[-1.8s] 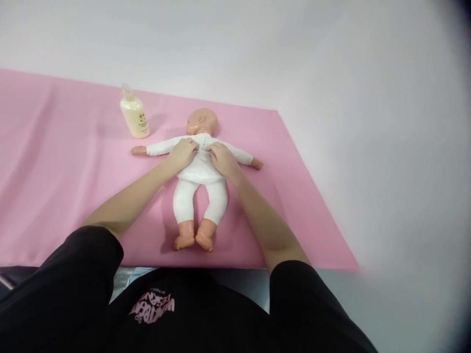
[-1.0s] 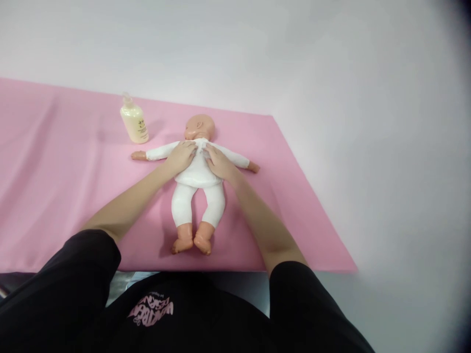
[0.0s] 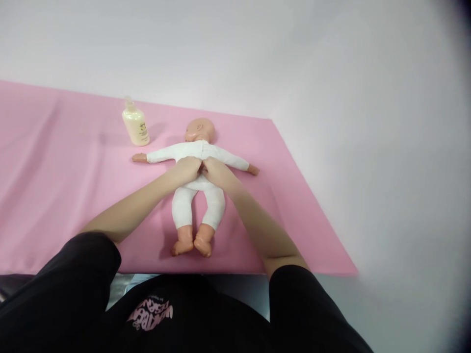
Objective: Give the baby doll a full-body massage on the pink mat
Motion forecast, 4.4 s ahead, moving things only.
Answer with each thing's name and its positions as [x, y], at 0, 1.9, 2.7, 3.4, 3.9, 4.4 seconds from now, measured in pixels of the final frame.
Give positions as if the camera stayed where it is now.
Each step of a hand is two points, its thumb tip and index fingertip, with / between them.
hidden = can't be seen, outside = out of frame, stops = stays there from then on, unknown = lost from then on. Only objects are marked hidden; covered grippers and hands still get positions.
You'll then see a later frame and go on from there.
left hand: [198, 169]/[198, 171] [199, 151]/[197, 152] [181, 145]/[180, 150] [172, 142]/[171, 146] [187, 144]/[185, 150] [164, 140]/[163, 144]

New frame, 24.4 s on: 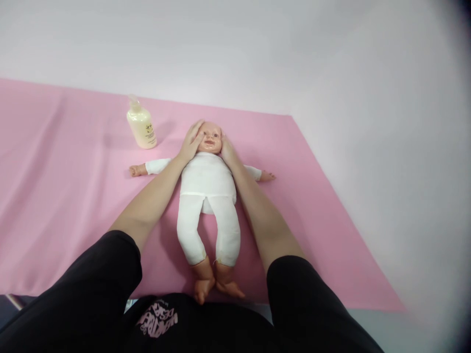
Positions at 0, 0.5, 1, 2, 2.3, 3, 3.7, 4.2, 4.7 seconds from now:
left hand: [203, 134]/[206, 121] [198, 127]/[204, 121] [203, 131]/[203, 121] [214, 132]/[206, 121] [209, 132]/[205, 121] [206, 128]/[205, 122] [196, 128]/[200, 123] [210, 134]/[204, 123] [202, 131]/[204, 123]

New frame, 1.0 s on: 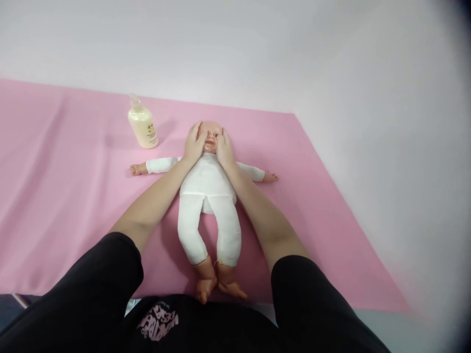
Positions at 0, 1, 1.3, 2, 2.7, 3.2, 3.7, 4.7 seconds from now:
left hand: [204, 130]/[204, 120] [215, 131]/[207, 120] [210, 131]/[206, 120] [206, 127]/[205, 121] [197, 126]/[201, 122] [211, 133]/[205, 122] [203, 130]/[205, 122] [207, 135]/[204, 122]

